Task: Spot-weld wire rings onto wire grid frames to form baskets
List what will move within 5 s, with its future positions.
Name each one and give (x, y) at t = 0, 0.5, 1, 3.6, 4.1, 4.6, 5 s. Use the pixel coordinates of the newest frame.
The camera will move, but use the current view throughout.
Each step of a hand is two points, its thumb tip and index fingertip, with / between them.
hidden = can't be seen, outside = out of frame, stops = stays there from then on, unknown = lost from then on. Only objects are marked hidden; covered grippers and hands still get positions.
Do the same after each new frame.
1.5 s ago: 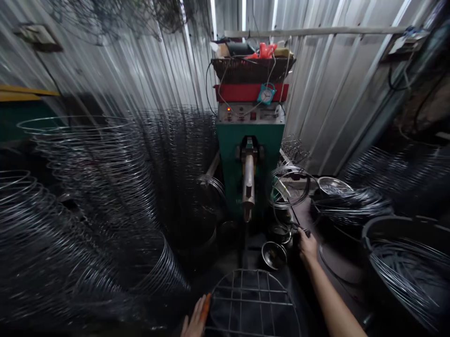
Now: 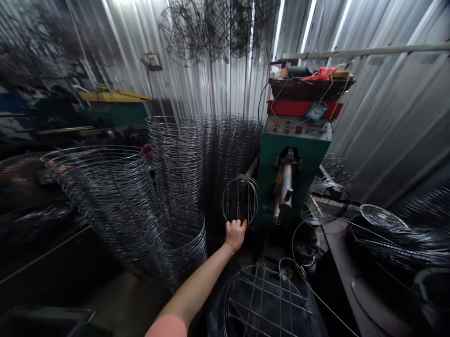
oval wire grid basket frame: (267, 304) (267, 304) (270, 316) (285, 335) (274, 315) (268, 311) (267, 312)
oval wire ring: hidden (293, 297) (270, 319) hidden hidden hidden hidden
oval wire ring: hidden hidden hidden (264, 281) (273, 311) (268, 311) (267, 314)
small metal spacer tool: hidden (360, 309) (327, 321) outside (337, 324) (319, 307) (319, 315)
left hand: (246, 227)/(246, 221) (235, 194)/(237, 185) (234, 275)/(235, 267) unknown

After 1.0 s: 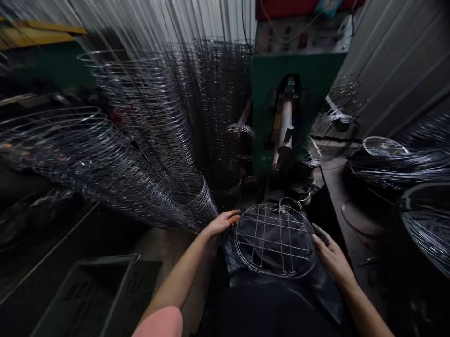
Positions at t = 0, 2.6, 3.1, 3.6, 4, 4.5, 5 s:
oval wire grid basket frame: (274, 240) (287, 251) (278, 239) (272, 236) stops
oval wire ring: hidden (268, 218) (277, 236) (272, 237) (272, 238) stops
small metal spacer tool: (322, 236) (348, 245) (332, 238) (316, 228) (316, 233) (319, 237) (322, 241)
right hand: (312, 234)/(309, 224) (336, 234)/(326, 218) (320, 228)/(313, 218) (307, 222)/(303, 218) (306, 229)/(303, 221) unknown

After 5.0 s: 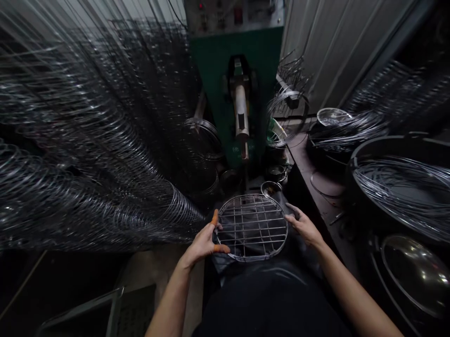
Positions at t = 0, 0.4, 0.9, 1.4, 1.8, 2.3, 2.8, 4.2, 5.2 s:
oval wire grid basket frame: (252, 227) (252, 227) (273, 207) (264, 203) (250, 196) (242, 185) (243, 179) (242, 159) (236, 161)
small metal spacer tool: (295, 213) (291, 201) (307, 205) (301, 222) (304, 210) (256, 188) (252, 186) (261, 160) (290, 192)
left hand: (228, 249)/(215, 210) (247, 196)/(246, 176) (257, 204)/(268, 201) unknown
right hand: (285, 213)/(285, 204) (290, 200)/(289, 197) (304, 205)/(302, 202) (297, 221)/(294, 220) (290, 217)/(282, 211) (251, 190)/(247, 190) (254, 187)/(246, 187) (257, 159)/(254, 159) (287, 191)/(287, 190)

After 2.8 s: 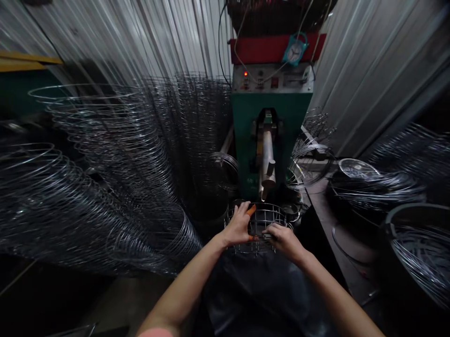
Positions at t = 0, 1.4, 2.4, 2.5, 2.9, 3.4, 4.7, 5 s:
oval wire grid basket frame: (259, 226) (260, 202) (254, 203) (255, 201) (253, 206) (264, 234) (261, 216) (260, 212)
small metal spacer tool: (268, 236) (280, 207) (310, 249) (315, 262) (298, 264) (271, 239) (268, 220) (274, 213)
left hand: (258, 242)/(256, 206) (259, 213)/(253, 186) (250, 217)/(244, 183) (244, 221)/(237, 186) (243, 224)/(230, 198) (261, 251)/(259, 213) (260, 224)/(256, 196) (260, 218)/(254, 192)
right hand: (270, 237)/(262, 236) (276, 204)/(273, 204) (308, 249)/(306, 246) (305, 260)/(304, 255) (295, 267)/(289, 262) (268, 239)/(263, 237) (270, 219)/(262, 217) (271, 217)/(269, 209)

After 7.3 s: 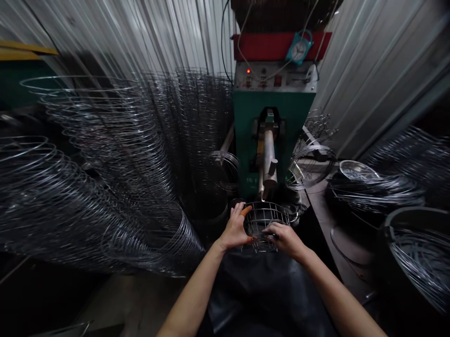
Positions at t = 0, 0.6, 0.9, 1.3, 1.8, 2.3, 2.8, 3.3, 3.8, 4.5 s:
oval wire grid basket frame: (263, 226) (264, 220) (261, 206) (261, 200) (257, 202) (254, 221) (258, 230) (261, 222) (260, 218) (257, 206)
small metal spacer tool: (269, 235) (270, 222) (267, 209) (291, 249) (310, 255) (302, 261) (268, 238) (267, 229) (267, 221) (289, 235)
left hand: (255, 240)/(251, 207) (259, 230)/(254, 199) (258, 220)/(251, 192) (257, 212)/(248, 187) (251, 220)/(234, 188) (248, 234)/(239, 202) (254, 243)/(255, 208) (257, 233)/(256, 201) (259, 225)/(255, 196) (258, 209)/(250, 186)
right hand: (270, 237)/(262, 234) (271, 224)/(262, 221) (267, 212)/(263, 209) (290, 250)/(288, 243) (307, 250)/(307, 248) (294, 265)/(291, 258) (263, 236)/(257, 233) (271, 232)/(257, 226) (273, 224)/(259, 217) (286, 230)/(285, 230)

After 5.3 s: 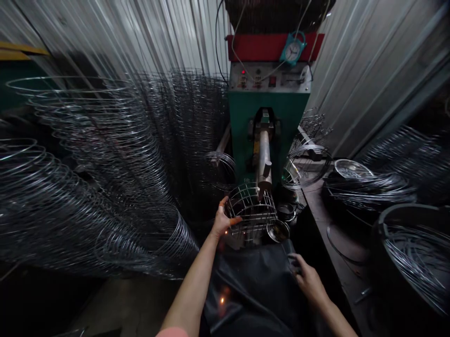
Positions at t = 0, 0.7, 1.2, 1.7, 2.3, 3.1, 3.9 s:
oval wire grid basket frame: (250, 211) (253, 228) (254, 219) (254, 208) (256, 201) (248, 206) (259, 228)
small metal spacer tool: (293, 263) (264, 238) (262, 222) (264, 209) (301, 239) (281, 251) (264, 236)
left hand: (242, 217)/(228, 196) (252, 241)/(251, 209) (254, 227)/(252, 198) (257, 215)/(253, 192) (258, 204)/(250, 183) (236, 226)/(227, 202) (248, 241)/(250, 208)
right hand: (290, 268)/(285, 259) (267, 243)/(253, 235) (267, 226)/(255, 222) (266, 215)/(258, 209) (298, 235)/(294, 233) (279, 258)/(272, 255) (265, 240)/(257, 234)

